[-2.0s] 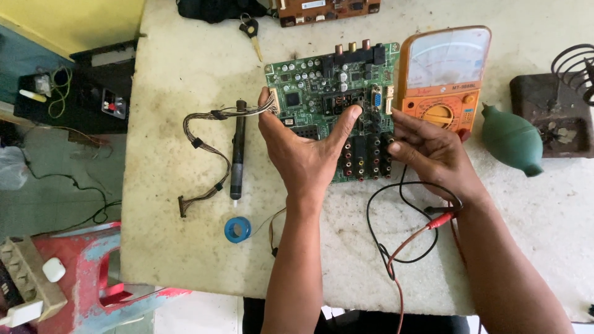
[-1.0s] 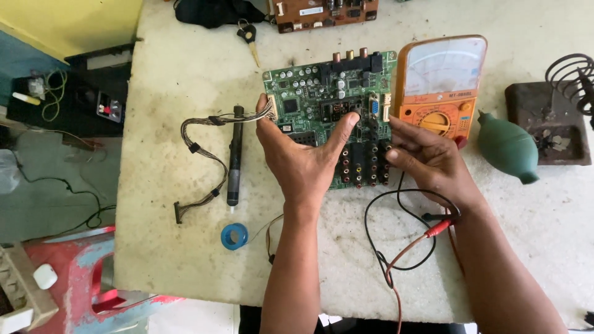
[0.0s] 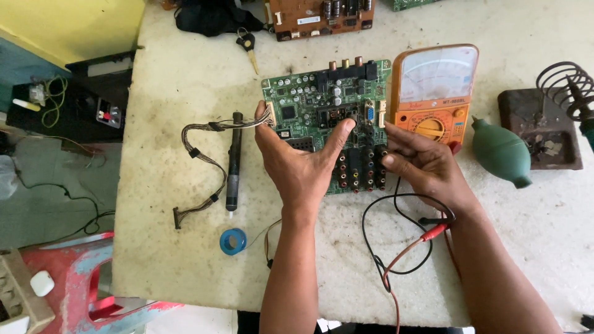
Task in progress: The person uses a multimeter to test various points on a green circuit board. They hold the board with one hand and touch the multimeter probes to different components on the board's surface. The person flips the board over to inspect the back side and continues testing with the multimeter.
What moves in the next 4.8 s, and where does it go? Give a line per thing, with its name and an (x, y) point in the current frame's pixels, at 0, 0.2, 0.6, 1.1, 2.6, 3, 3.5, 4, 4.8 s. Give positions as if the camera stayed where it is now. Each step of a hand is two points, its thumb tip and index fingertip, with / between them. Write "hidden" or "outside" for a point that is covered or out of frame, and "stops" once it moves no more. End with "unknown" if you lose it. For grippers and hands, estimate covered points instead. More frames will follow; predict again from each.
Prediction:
green circuit board with attached cables: (328, 128) (329, 127) (329, 129) (329, 129) (320, 187) (318, 185) (316, 180) (317, 182) (314, 178)
left hand: (346, 123)/(269, 107) (347, 123)/(267, 104) (347, 122)/(265, 103) (347, 124)/(268, 107) (348, 160)/(340, 169) (346, 160)/(338, 169) (345, 148)/(332, 161) (342, 148)/(331, 167) (320, 140)/(313, 116)

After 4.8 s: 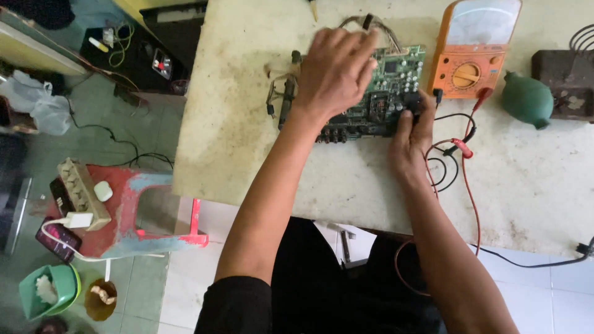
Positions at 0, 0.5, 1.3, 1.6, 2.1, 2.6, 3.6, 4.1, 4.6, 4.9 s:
left hand: (373, 58)/(371, 36) (322, 123)/(301, 104) (322, 127)/(300, 108) stops
right hand: (410, 112)/(417, 90) (409, 111)/(412, 91) (410, 117)/(406, 95) stops

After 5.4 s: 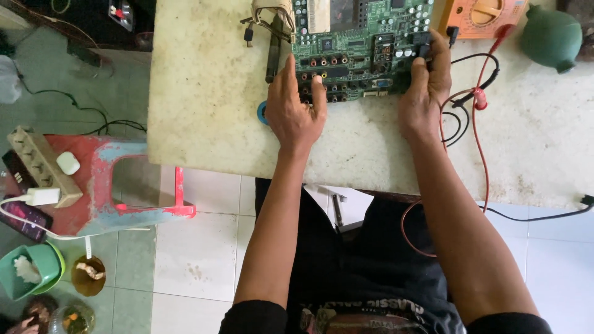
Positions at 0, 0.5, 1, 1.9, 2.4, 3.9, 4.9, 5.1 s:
left hand: (317, 80)/(290, 58) (317, 80)/(291, 57) (317, 81)/(291, 58) (317, 79)/(291, 56) (317, 80)/(291, 57) (317, 80)/(292, 57) (317, 77)/(291, 55) (306, 63)/(291, 42)
right hand: (422, 63)/(422, 32) (421, 63)/(419, 34) (422, 62)/(420, 32) (422, 62)/(420, 33) (422, 63)/(420, 32) (421, 63)/(420, 33) (422, 63)/(426, 33) (427, 49)/(430, 24)

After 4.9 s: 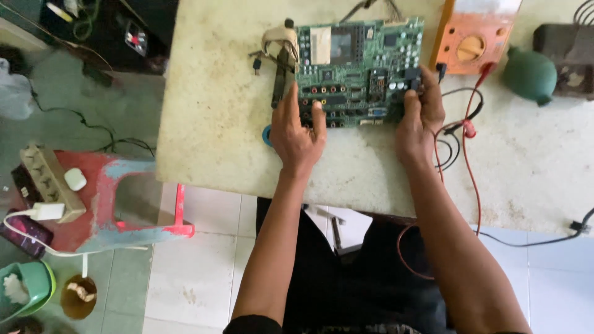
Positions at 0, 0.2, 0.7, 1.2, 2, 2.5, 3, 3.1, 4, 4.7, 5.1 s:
green circuit board with attached cables: (356, 74) (353, 74) (366, 18) (354, 10) stops
left hand: (318, 104)/(295, 84) (308, 91)/(295, 73) (290, 31)/(287, 7) outside outside outside stops
right hand: (414, 94)/(417, 68) (418, 82)/(420, 61) (431, 34)/(438, 15) (408, 6)/(413, 2) (403, 10)/(414, 4) (404, 10)/(414, 4) (403, 12)/(414, 5) (404, 12)/(414, 4) (405, 21)/(413, 8) (406, 12)/(413, 7) (407, 13)/(413, 7)

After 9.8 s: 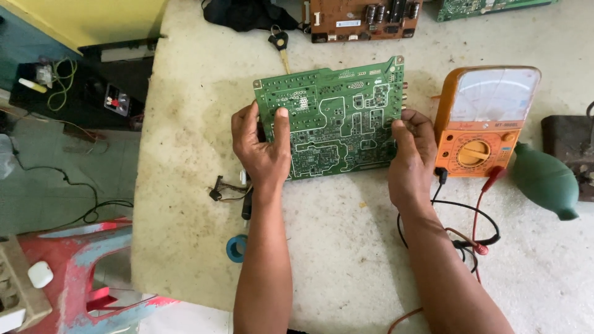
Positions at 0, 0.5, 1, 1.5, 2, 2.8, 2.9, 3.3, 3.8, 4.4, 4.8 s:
green circuit board with attached cables: (331, 119) (332, 120) (330, 120) (330, 120) (330, 119) (370, 75) (372, 82) (345, 94) stops
left hand: (282, 111)/(267, 98) (283, 111)/(267, 98) (282, 111)/(267, 98) (283, 111)/(266, 98) (282, 112)/(265, 98) (307, 133)/(278, 107) (300, 131)/(267, 100) (311, 130)/(299, 105) (321, 138)/(297, 108) (329, 138)/(291, 103) (328, 138)/(290, 103)
right hand: (401, 123)/(401, 115) (397, 123)/(401, 115) (397, 122)/(400, 115) (396, 121)/(400, 115) (397, 122)/(401, 114) (407, 134)/(413, 104) (417, 137)/(422, 112) (394, 122)/(398, 98) (390, 115)/(393, 96) (394, 119)/(400, 99) (396, 128)/(396, 100)

